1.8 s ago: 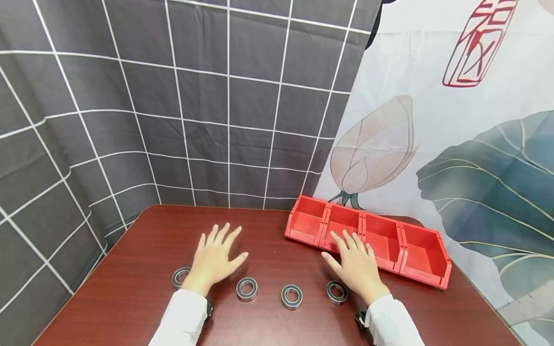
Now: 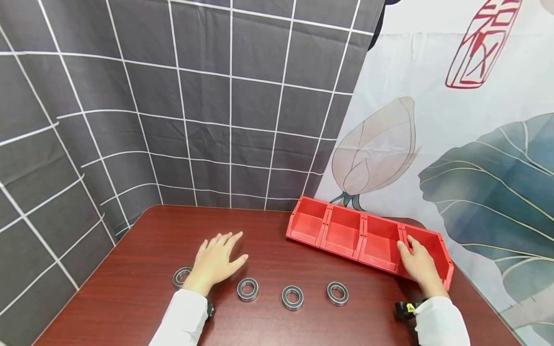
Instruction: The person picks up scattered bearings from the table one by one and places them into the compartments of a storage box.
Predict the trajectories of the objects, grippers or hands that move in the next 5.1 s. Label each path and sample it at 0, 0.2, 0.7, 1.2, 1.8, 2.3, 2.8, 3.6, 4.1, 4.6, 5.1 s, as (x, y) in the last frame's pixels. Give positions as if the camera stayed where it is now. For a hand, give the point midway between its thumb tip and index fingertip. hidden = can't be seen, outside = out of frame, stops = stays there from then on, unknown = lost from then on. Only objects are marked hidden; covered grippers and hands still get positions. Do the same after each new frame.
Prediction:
red four-compartment storage box: (365, 239) (365, 239) (363, 240) (354, 240) (340, 238) (331, 235) (319, 232) (299, 229) stops
right hand: (411, 239) (411, 241) (408, 240) (399, 240) (381, 235) (371, 229) (358, 224) (336, 219) stops

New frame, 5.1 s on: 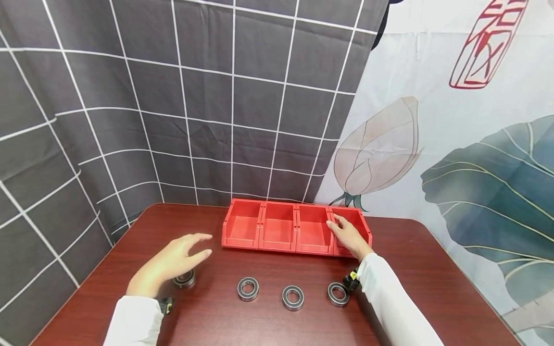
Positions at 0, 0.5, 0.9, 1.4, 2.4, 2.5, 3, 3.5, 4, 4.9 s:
metal ball bearing: (184, 278) (184, 278) (184, 278) (186, 275) (192, 269) (194, 266) (204, 252) (213, 241) (228, 230) (236, 224)
left hand: (212, 245) (198, 266) (197, 274) (197, 279) (202, 269) (204, 266) (212, 252) (222, 241) (237, 230) (246, 224)

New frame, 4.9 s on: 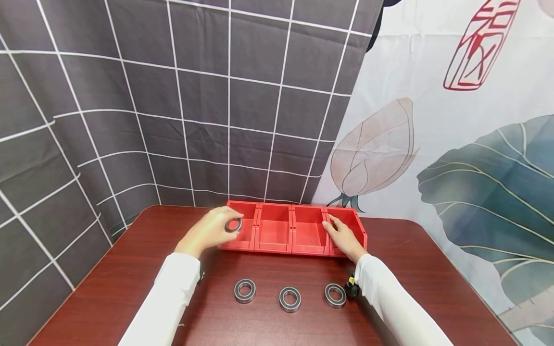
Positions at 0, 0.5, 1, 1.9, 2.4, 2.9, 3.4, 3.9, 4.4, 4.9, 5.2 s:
metal ball bearing: (233, 225) (237, 223) (241, 225) (243, 224) (245, 225) (246, 227) (247, 227) (247, 228) (248, 227) (246, 228) (242, 230)
left hand: (243, 225) (246, 224) (250, 226) (250, 227) (251, 228) (252, 231) (254, 234) (253, 234) (252, 234) (252, 232) (251, 229)

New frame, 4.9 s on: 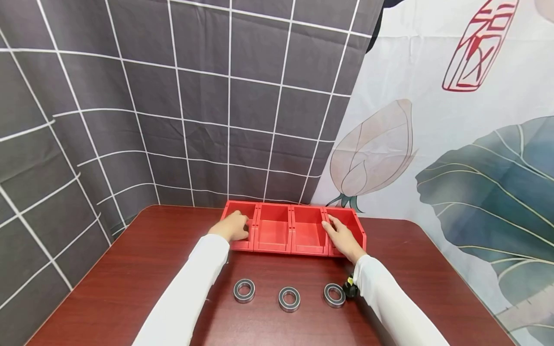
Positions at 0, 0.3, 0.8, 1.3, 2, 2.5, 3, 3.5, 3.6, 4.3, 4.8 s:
left hand: (251, 232) (251, 229) (250, 229) (251, 234) (255, 257) (259, 276) (258, 296) (255, 298) (255, 297) (254, 297) (254, 289)

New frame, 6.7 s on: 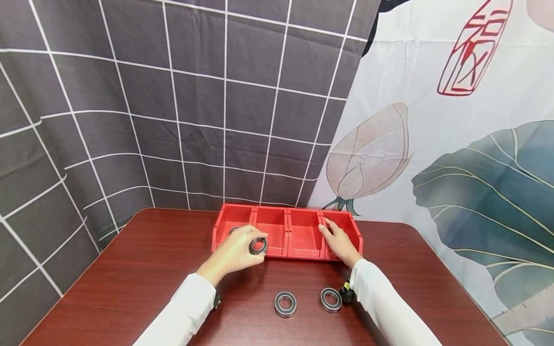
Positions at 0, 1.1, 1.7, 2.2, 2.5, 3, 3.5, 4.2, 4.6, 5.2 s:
metal ball bearing: (258, 246) (268, 231) (270, 228) (272, 225) (274, 225) (277, 227) (279, 231) (279, 233) hidden hidden
left hand: (269, 247) (277, 233) (278, 230) (280, 226) (280, 227) (281, 230) (279, 236) stops

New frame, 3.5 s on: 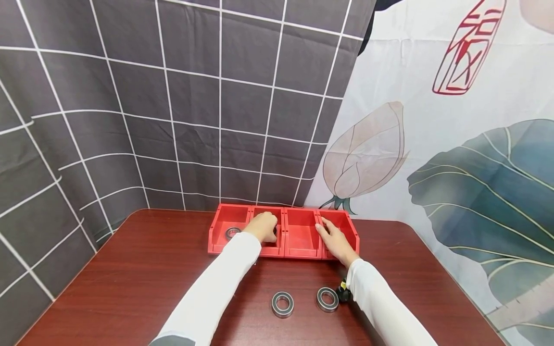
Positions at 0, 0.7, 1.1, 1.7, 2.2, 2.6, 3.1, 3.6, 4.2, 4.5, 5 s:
left hand: (276, 236) (277, 239) (276, 239) (277, 238) (276, 239) (276, 240) (278, 233) (277, 215) (259, 206) (254, 207) (254, 211)

